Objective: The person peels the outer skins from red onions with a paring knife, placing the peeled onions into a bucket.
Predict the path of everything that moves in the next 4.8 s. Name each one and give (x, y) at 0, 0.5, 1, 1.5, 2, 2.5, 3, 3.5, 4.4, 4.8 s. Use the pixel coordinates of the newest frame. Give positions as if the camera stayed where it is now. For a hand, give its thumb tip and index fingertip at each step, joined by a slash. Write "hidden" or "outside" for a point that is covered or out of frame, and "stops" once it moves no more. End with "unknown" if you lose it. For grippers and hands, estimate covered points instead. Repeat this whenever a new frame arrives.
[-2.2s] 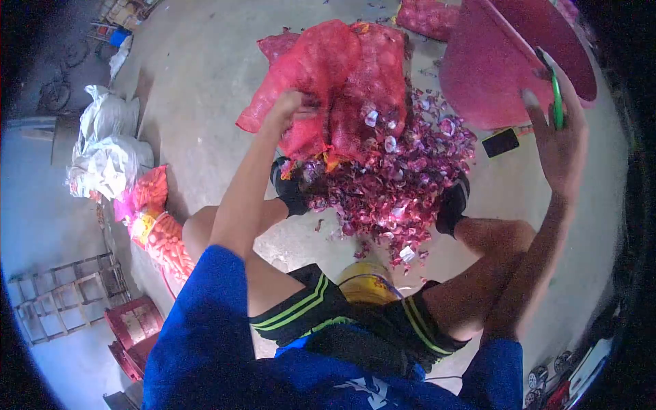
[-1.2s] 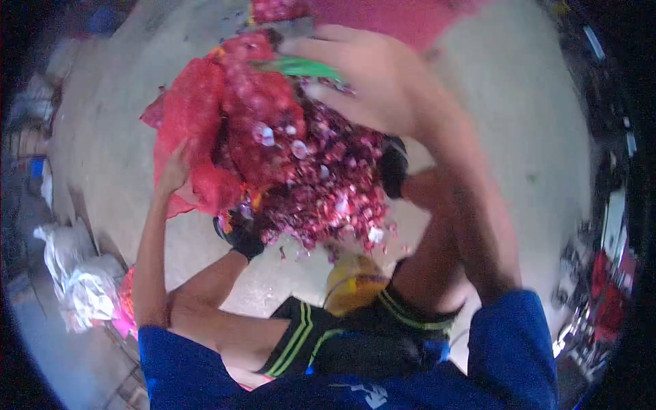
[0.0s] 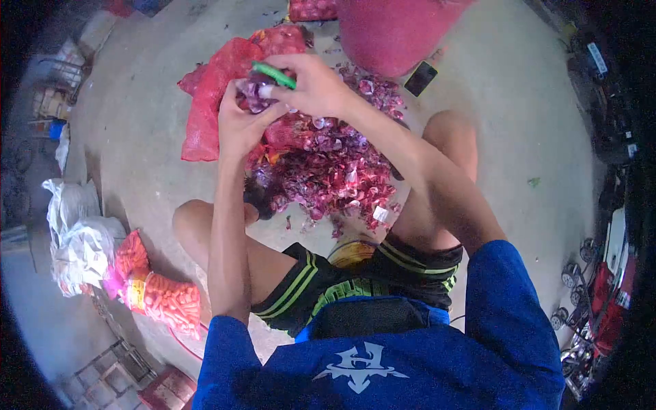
green-handled paring knife: (270, 73) (306, 38) (257, 85) (265, 96) (271, 92) (267, 95) (266, 91) (264, 87) (270, 88) (273, 88)
red onion: (255, 94) (266, 107) (229, 98) (235, 97) (243, 105) (241, 105) (233, 91) (232, 78) (218, 93) (220, 92)
left hand: (286, 105)/(261, 86) (268, 101)/(264, 88) (241, 102)/(223, 79) (250, 106)/(227, 82) (246, 114)/(241, 89) (251, 111)/(238, 91) (229, 102)/(224, 79) (246, 94)/(220, 61) (238, 106)/(209, 76) (238, 104)/(209, 76)
right hand: (268, 92)/(261, 66) (290, 51)/(297, 33) (273, 88)/(254, 56) (279, 102)/(254, 61) (287, 99)/(251, 73) (280, 101)/(245, 81) (264, 87)/(241, 71) (262, 73)/(248, 68) (299, 80)/(292, 73) (285, 91)/(266, 62)

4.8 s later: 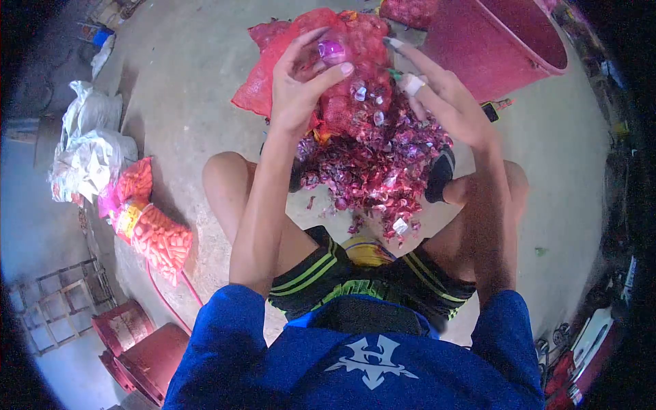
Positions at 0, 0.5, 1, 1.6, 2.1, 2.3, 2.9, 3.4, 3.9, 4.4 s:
green-handled paring knife: (394, 74) (405, 74) (375, 66) (372, 62) (369, 68) (369, 68) (370, 69) (369, 75) (369, 81) (380, 75)
red onion: (334, 50) (322, 51) (345, 60) (343, 64) (335, 61) (340, 67) (340, 66) (346, 66) (335, 62) (325, 57)
left hand: (350, 71)/(327, 30) (335, 70)/(314, 29) (350, 75)/(337, 41) (343, 76)/(330, 42) (339, 75)/(328, 40) (343, 81)/(335, 39) (340, 75)/(333, 45) (342, 93)/(342, 43) (350, 86)/(326, 34) (335, 79)/(315, 35)
right hand: (408, 82)/(393, 46) (416, 80)/(403, 50) (388, 80)/(373, 44) (386, 75)/(369, 42) (380, 79)/(365, 42) (396, 64)/(382, 33) (383, 83)/(363, 51) (412, 57)/(399, 28) (386, 93)/(370, 49) (395, 91)/(382, 52)

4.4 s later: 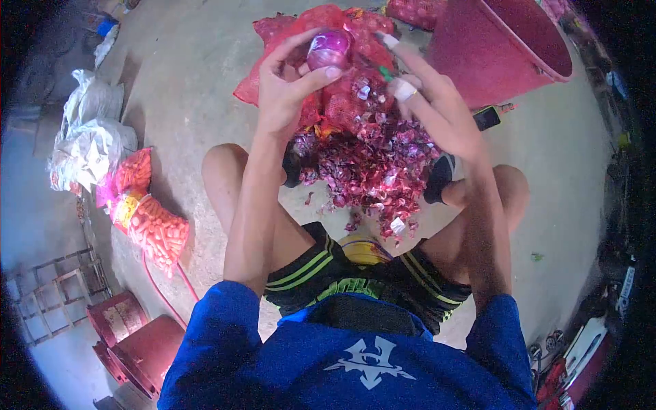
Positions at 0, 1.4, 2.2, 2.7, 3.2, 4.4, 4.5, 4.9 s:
green-handled paring knife: (384, 72) (385, 64) (386, 89) (394, 66) (387, 69) (404, 39) (401, 42) (378, 76)
red onion: (330, 52) (343, 65) (346, 70) (353, 62) (353, 59) (345, 59) (340, 55) (341, 53)
left hand: (338, 74)/(320, 29) (330, 67)/(339, 44) (323, 62)/(345, 57) (346, 73)/(351, 40) (354, 66)/(353, 34) (355, 76)/(337, 30) (345, 73)/(334, 30) (343, 69)/(333, 35)
right hand: (399, 89)/(388, 49) (395, 83)/(390, 35) (397, 100)/(376, 50) (405, 82)/(391, 43) (401, 83)/(380, 51) (406, 59)/(392, 26) (411, 59)/(396, 30) (385, 84)/(375, 36)

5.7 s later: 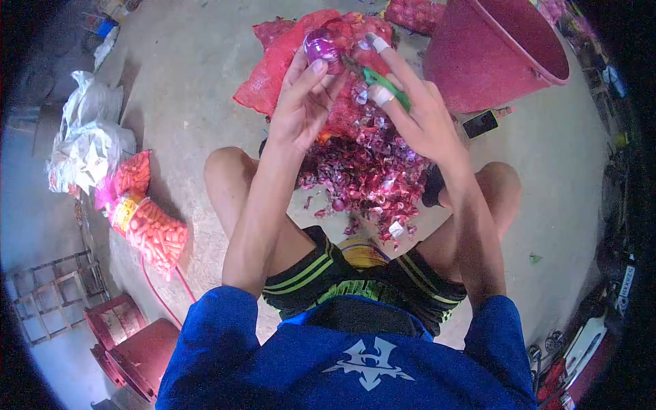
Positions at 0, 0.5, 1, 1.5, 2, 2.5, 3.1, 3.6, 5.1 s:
green-handled paring knife: (375, 81) (371, 79) (374, 73) (381, 76) (399, 67) (394, 65) (397, 90) (401, 58) (380, 91)
red onion: (324, 50) (319, 51) (330, 54) (351, 63) (345, 61) (354, 59) (349, 66) (355, 68) (345, 67)
left hand: (321, 63)/(320, 40) (323, 65)/(312, 39) (337, 69)/(320, 41) (341, 67)/(343, 49) (338, 71)/(341, 45) (349, 73)/(344, 43) (358, 82)/(345, 44) (354, 85)/(351, 42) (357, 89)/(337, 39)
right hand: (377, 93)/(376, 43) (372, 92)/(376, 40) (381, 87)/(384, 39) (392, 89)/(380, 45) (407, 86)/(392, 49) (405, 82)/(387, 49) (397, 95)/(393, 42) (403, 70)/(391, 38) (388, 98)/(379, 50)

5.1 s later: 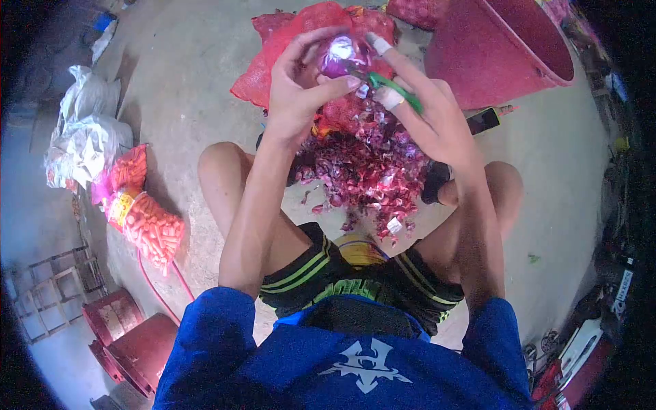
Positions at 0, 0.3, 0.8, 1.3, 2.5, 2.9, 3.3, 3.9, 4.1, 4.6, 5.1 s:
green-handled paring knife: (381, 85) (383, 65) (408, 36) (382, 82) (411, 44) (381, 75) (387, 83) (399, 74) (395, 67) (424, 61) (384, 83)
left hand: (357, 83)/(337, 30) (360, 82)/(338, 31) (370, 84)/(351, 34) (353, 77)/(325, 36) (360, 87)/(339, 31) (364, 85)/(332, 32) (363, 85)/(331, 33) (369, 80)/(343, 38) (363, 78)/(346, 35) (351, 85)/(346, 35) (367, 93)/(352, 43)
right hand: (389, 93)/(382, 42) (389, 83)/(377, 44) (419, 57)/(405, 29) (381, 92)/(373, 39) (414, 61)/(408, 33) (388, 81)/(379, 35) (390, 89)/(379, 41) (394, 80)/(380, 46) (395, 75)/(382, 44) (418, 62)/(411, 32) (390, 94)/(377, 50)

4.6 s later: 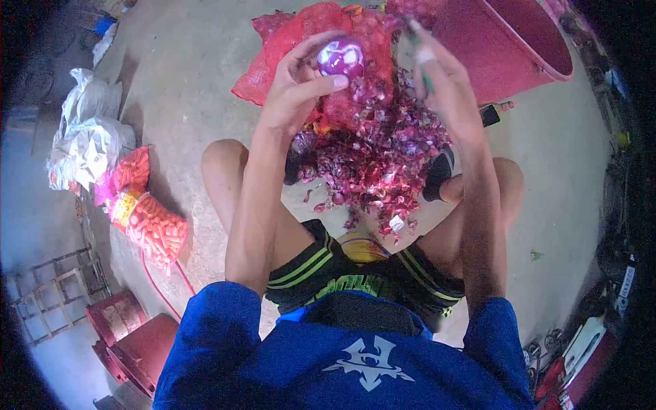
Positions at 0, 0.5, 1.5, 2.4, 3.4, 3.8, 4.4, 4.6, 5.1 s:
green-handled paring knife: (420, 56) (381, 79) (378, 69) (422, 61) (436, 48) (455, 44) (378, 61) (382, 57) (397, 44)
red onion: (340, 60) (346, 66) (340, 59) (355, 79) (370, 74) (360, 56) (348, 47) (349, 47) (336, 56)
left hand: (348, 82)/(343, 33) (364, 89)/(349, 41) (360, 78)/(334, 37) (370, 100)/(354, 62) (376, 97)/(368, 50) (351, 76)/(352, 31) (351, 66)/(328, 28) (352, 66)/(329, 26) (358, 69)/(337, 30)
right hand: (414, 58)/(406, 29) (387, 90)/(373, 47) (378, 82)/(365, 42) (380, 81)/(397, 26) (392, 61)/(404, 27) (420, 53)/(432, 37) (391, 79)/(386, 38) (391, 73)/(382, 35) (405, 57)/(394, 31)

